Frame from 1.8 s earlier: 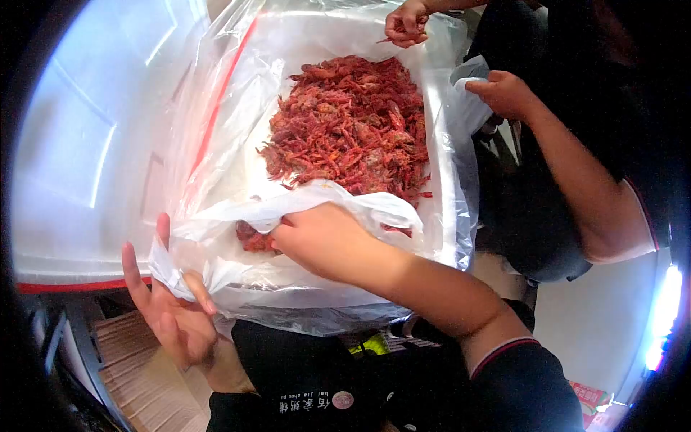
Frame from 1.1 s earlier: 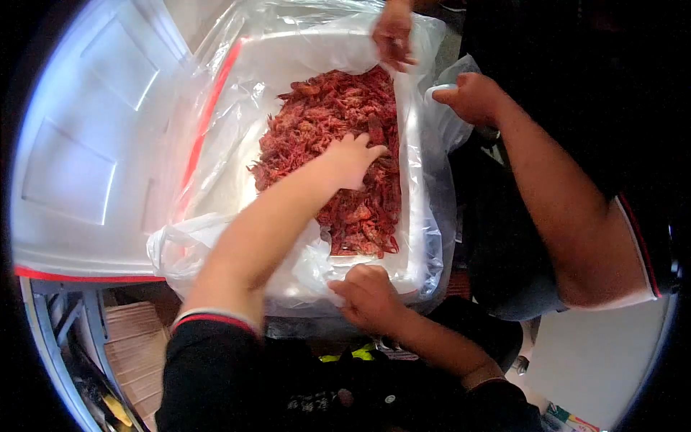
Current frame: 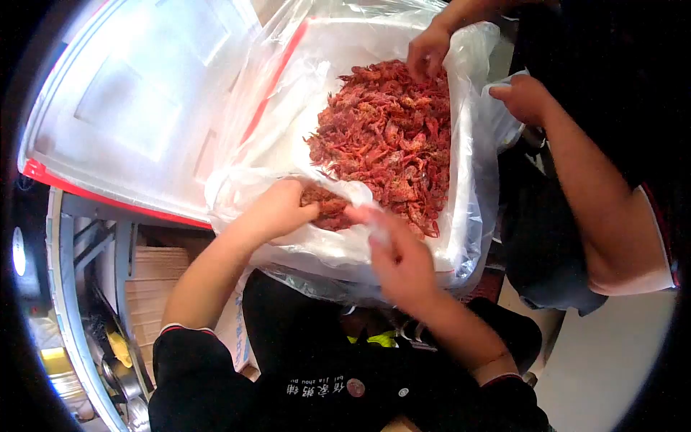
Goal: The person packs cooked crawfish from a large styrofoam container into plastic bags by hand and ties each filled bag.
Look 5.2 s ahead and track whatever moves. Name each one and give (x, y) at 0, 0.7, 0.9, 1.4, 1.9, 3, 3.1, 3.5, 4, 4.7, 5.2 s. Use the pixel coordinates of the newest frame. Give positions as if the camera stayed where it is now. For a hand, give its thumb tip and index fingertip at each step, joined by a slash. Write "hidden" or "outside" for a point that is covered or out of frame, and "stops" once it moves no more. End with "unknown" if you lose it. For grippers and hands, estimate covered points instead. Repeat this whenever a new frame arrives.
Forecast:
white plastic bag of crawfish: (313, 214) (341, 209) (340, 203) (336, 200) (330, 218) (327, 205) (327, 202) (341, 199) (355, 200) (358, 224) (355, 206)
cooked red crawfish: hidden hidden hidden (320, 123) (304, 146) hidden hidden hidden hidden hidden hidden
cooked red crawfish: hidden hidden hidden hidden hidden hidden hidden (319, 151) (339, 193) hidden hidden
left hand: (316, 207)/(312, 193) (339, 177)/(349, 164) (337, 139)/(341, 121) (324, 120)/(319, 120) (282, 129)/(299, 130) (301, 175)/(298, 174) (315, 124)/(312, 120) (323, 158)/(315, 152) (337, 203)/(348, 194) (404, 204)/(418, 196) (403, 153)/(404, 140)
right hand: (379, 238)/(370, 200) (385, 262)/(372, 240) (386, 260)/(376, 237) (392, 246)/(385, 226) (394, 232)/(390, 213) (380, 264)/(372, 243) (373, 269)/(363, 250) (376, 255)/(365, 241) (375, 216)/(378, 179) (350, 293)/(333, 270) (376, 250)/(368, 231)

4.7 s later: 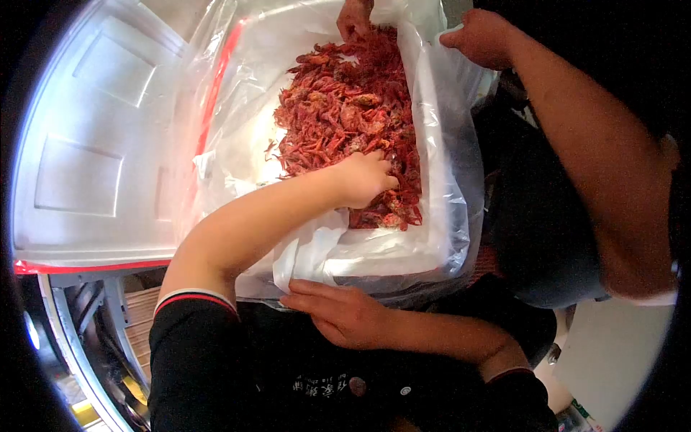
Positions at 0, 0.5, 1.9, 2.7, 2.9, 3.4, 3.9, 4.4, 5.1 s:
white plastic bag of crawfish: (308, 240) (296, 223) (291, 214) (270, 187) (309, 210) (292, 220) (274, 225) (283, 213) (301, 224)
left hand: (374, 196)/(389, 183) (349, 143)/(351, 126) (350, 119)/(356, 102) (384, 135)/(378, 110) (351, 109)/(346, 75) (272, 225)/(282, 197) (246, 210)/(240, 186) (286, 240)/(290, 225) (364, 151)/(366, 140)
right hand: (315, 316)/(284, 299) (332, 266)/(315, 249) (343, 240)/(331, 225) (345, 239)/(338, 230) (361, 220)/(355, 211) (337, 278)/(320, 283) (358, 246)/(353, 244) (350, 256)/(339, 255) (319, 328)/(305, 319)

